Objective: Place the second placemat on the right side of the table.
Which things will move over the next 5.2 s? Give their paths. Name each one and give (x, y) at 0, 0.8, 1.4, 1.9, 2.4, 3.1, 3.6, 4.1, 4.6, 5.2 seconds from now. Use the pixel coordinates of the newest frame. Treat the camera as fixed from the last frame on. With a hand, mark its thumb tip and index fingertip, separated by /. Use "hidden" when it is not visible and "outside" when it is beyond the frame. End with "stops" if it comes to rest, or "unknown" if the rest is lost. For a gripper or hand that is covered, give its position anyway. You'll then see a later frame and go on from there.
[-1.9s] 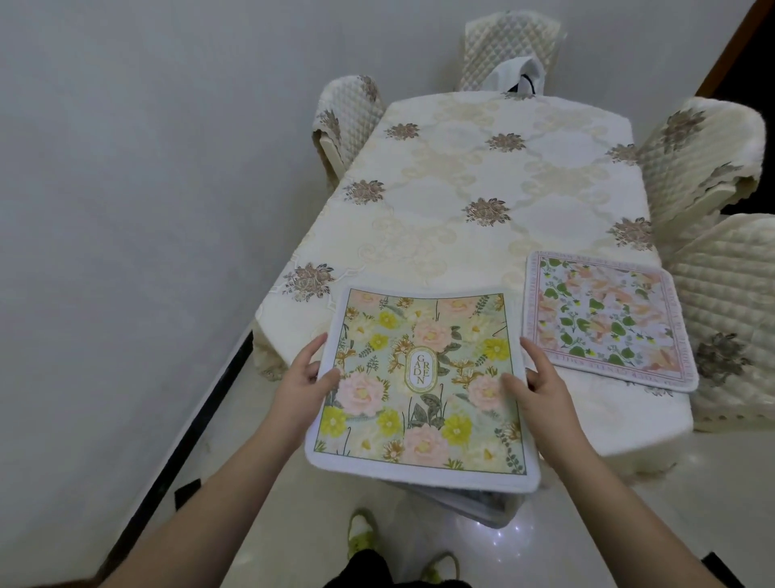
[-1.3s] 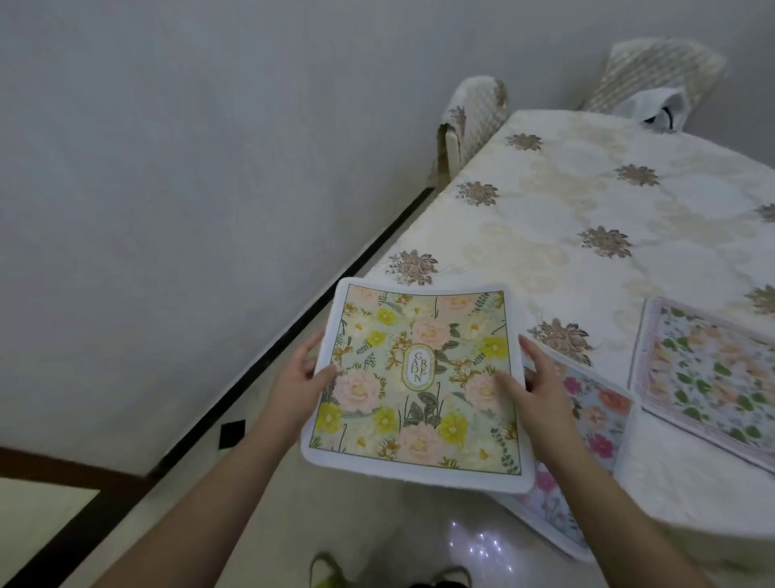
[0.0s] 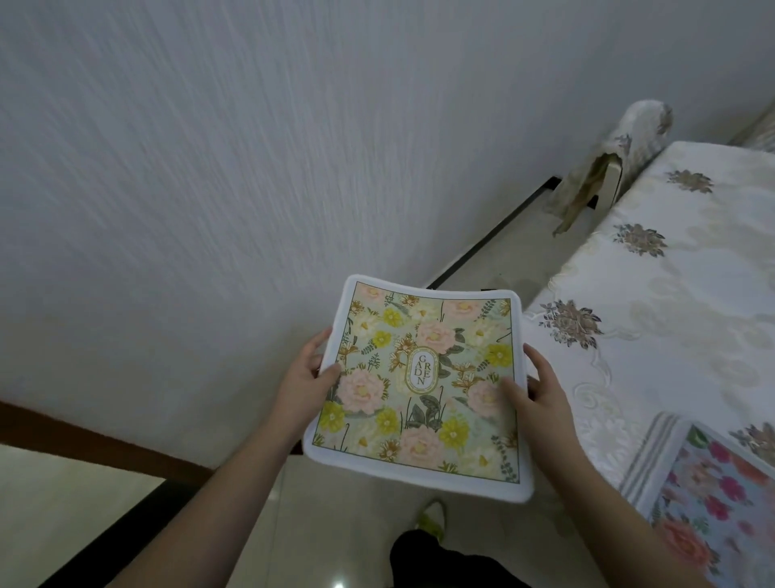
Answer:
green floral placemat with yellow and pink flowers: (421, 377) (430, 267) (440, 232) (510, 228) (566, 231) (603, 240) (618, 273) (640, 307) (637, 313) (617, 317)
left hand: (340, 364)/(331, 328) (367, 248)/(363, 221) (390, 203)/(395, 180) (470, 190)/(479, 170) (532, 187)/(545, 169) (595, 194)/(621, 185) (628, 229)/(660, 226) (655, 259)/(692, 258) (661, 270)/(696, 274) (654, 273)/(679, 284)
right hand: (503, 378)/(519, 345) (497, 264)/(508, 240) (495, 241)/(519, 225) (565, 247)/(595, 240) (619, 259)/(651, 257) (627, 274)/(661, 282) (619, 305)/(650, 320) (635, 343)/(667, 364) (623, 343)/(650, 364) (600, 342)/(616, 369)

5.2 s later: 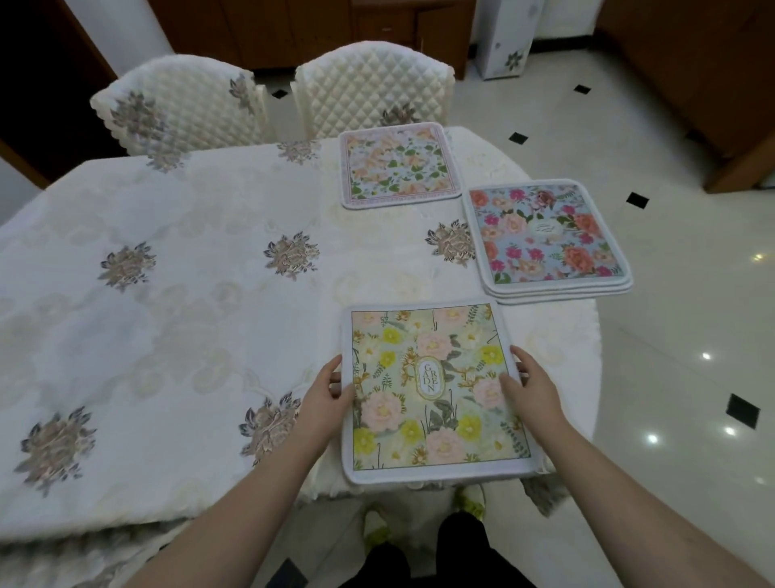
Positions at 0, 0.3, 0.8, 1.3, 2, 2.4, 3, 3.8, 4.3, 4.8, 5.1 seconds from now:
left hand: (350, 383)/(342, 355) (346, 385)/(343, 362) (350, 379)/(339, 355) (404, 339)/(400, 314) (418, 341)/(409, 313) (393, 351)/(376, 315) (366, 339)/(352, 318) (411, 409)/(405, 373) (399, 425)/(387, 383) (380, 447)/(370, 401) (397, 438)/(389, 407)
right hand: (502, 374)/(510, 348) (504, 375)/(509, 353) (511, 374)/(513, 352) (457, 332)/(454, 316) (426, 336)/(426, 308) (446, 332)/(451, 306) (488, 349)/(495, 320) (424, 392)/(426, 360) (450, 402)/(457, 367) (506, 412)/(512, 378) (464, 422)/(468, 384)

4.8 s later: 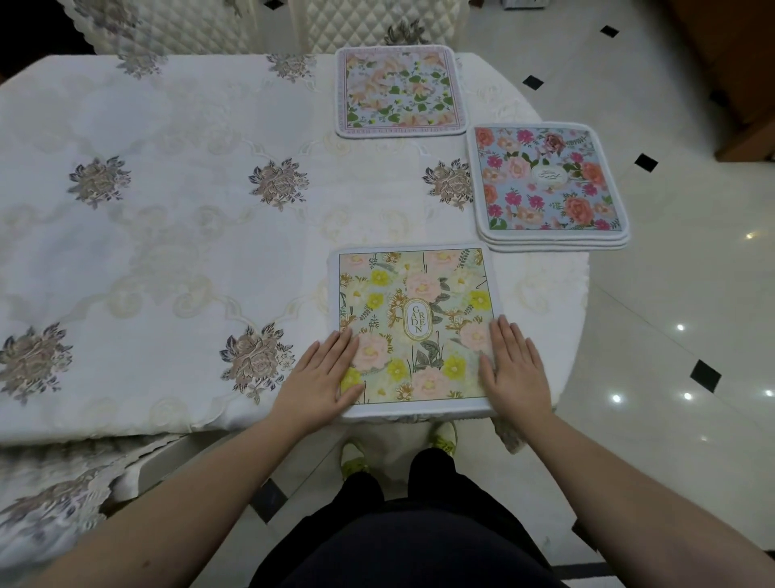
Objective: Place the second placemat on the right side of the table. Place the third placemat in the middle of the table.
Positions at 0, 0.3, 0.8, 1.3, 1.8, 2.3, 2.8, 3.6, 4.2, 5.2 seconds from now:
left hand: (361, 380)/(354, 336) (378, 372)/(372, 343) (388, 391)/(385, 351) (358, 391)/(350, 348) (378, 361)/(361, 358) (550, 374)/(527, 333) (674, 378)/(653, 340) outside outside outside
right hand: (486, 355)/(496, 324) (444, 361)/(452, 327) (421, 377)/(426, 347) (465, 386)/(481, 351) (520, 396)/(535, 365) (621, 403)/(637, 374) (738, 410)/(751, 379) outside outside outside

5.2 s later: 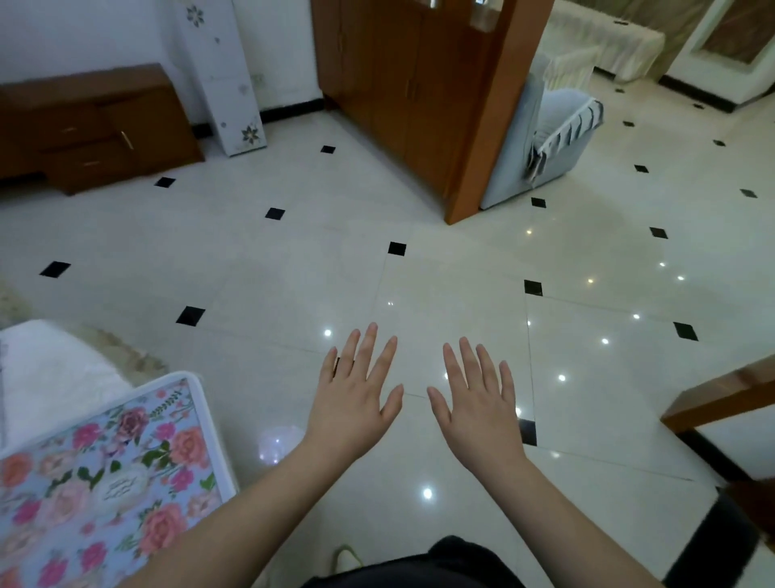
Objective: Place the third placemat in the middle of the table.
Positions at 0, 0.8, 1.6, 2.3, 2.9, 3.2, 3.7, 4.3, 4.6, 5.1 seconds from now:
blue floral placemat with pink roses: (115, 491) (115, 491) (115, 491) (115, 491) (115, 491) (115, 491) (120, 486) (110, 479) (112, 478) (88, 482)
left hand: (394, 386)/(385, 339) (334, 298)/(308, 280) (158, 412)/(114, 416) (125, 502)/(92, 532) (138, 533)/(112, 579) (122, 524)/outside (133, 546)/outside (87, 576)/outside (109, 564)/outside (111, 565)/outside
right hand: (436, 387)/(451, 354) (366, 274)/(361, 258) (166, 356)/(154, 340) (82, 439)/(60, 443) (121, 454)/(97, 461) (116, 437)/(69, 446) (111, 427)/(61, 437) (77, 421)/(24, 423) (81, 419)/(20, 422) (42, 420)/outside

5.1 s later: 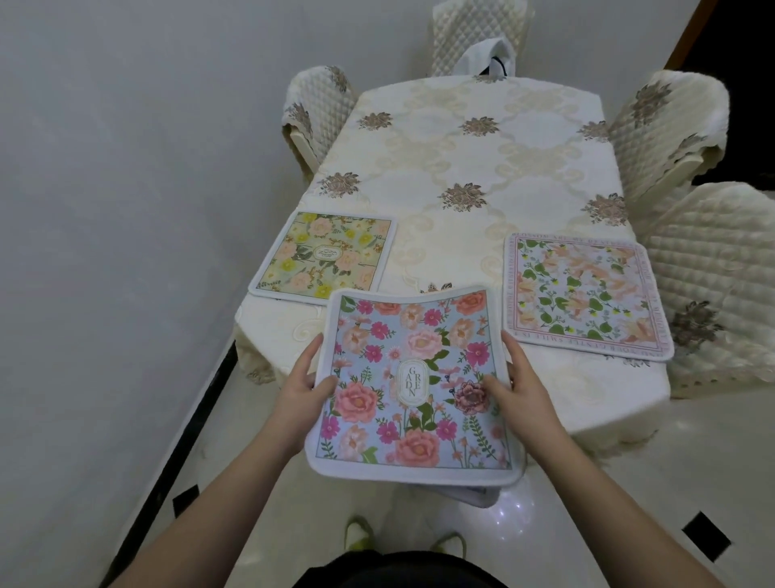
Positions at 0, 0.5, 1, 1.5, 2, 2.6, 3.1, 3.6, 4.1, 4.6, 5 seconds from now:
blue floral placemat with pink roses: (413, 383) (326, 414) (126, 573) outside (17, 528) (55, 389) (39, 335) (48, 280) (103, 199) (137, 162) (161, 130)
left hand: (339, 377)/(325, 336) (246, 416)/(220, 380) outside/(5, 545) outside outside outside outside (3, 268)/outside (63, 186)/(56, 166) (104, 148)/(102, 131) (137, 117)/(137, 101)
right hand: (483, 374)/(500, 331) (402, 386)/(411, 332) (218, 514)/(219, 445) (64, 571)/(56, 496) (118, 460)/(114, 400) (129, 346)/(133, 304) (99, 302)/(106, 263) (112, 263)/(129, 227) (160, 191)/(178, 161) (186, 159)/(202, 131) (201, 130)/(215, 102)

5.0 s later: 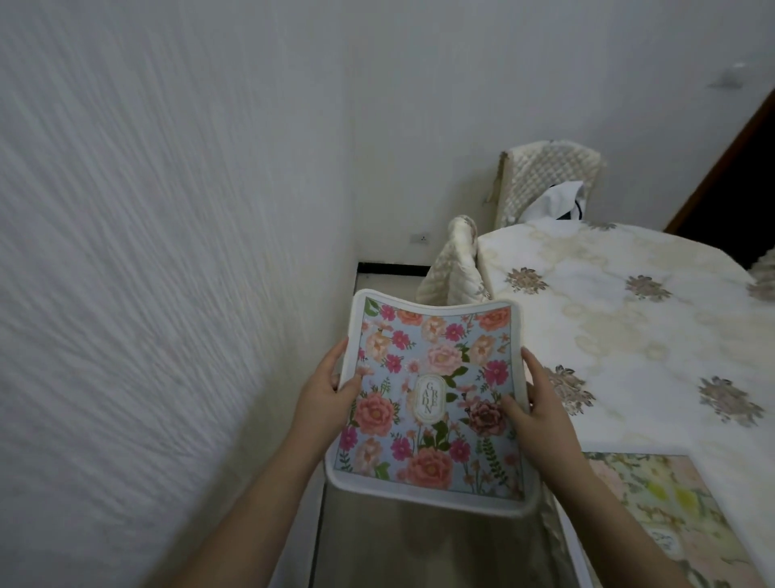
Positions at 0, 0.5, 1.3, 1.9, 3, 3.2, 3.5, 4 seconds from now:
blue floral placemat with pink roses: (430, 399) (445, 321) (466, 250) (506, 233) (583, 301) (561, 304) (550, 303) (550, 310)
left hand: (365, 369)/(349, 334) (394, 295)/(382, 271) (426, 229)/(419, 213) (476, 210)/(479, 197) (577, 266)/(590, 261) (562, 268)/(578, 263) (550, 268)/(559, 265) (541, 271)/(548, 274)
right hand: (500, 393)/(519, 346) (503, 318)/(520, 286) (513, 252)/(531, 232) (550, 248)/(578, 235) (612, 335)/(646, 344) (578, 338)/(604, 356) (569, 334)/(588, 349) (566, 344)/(576, 353)

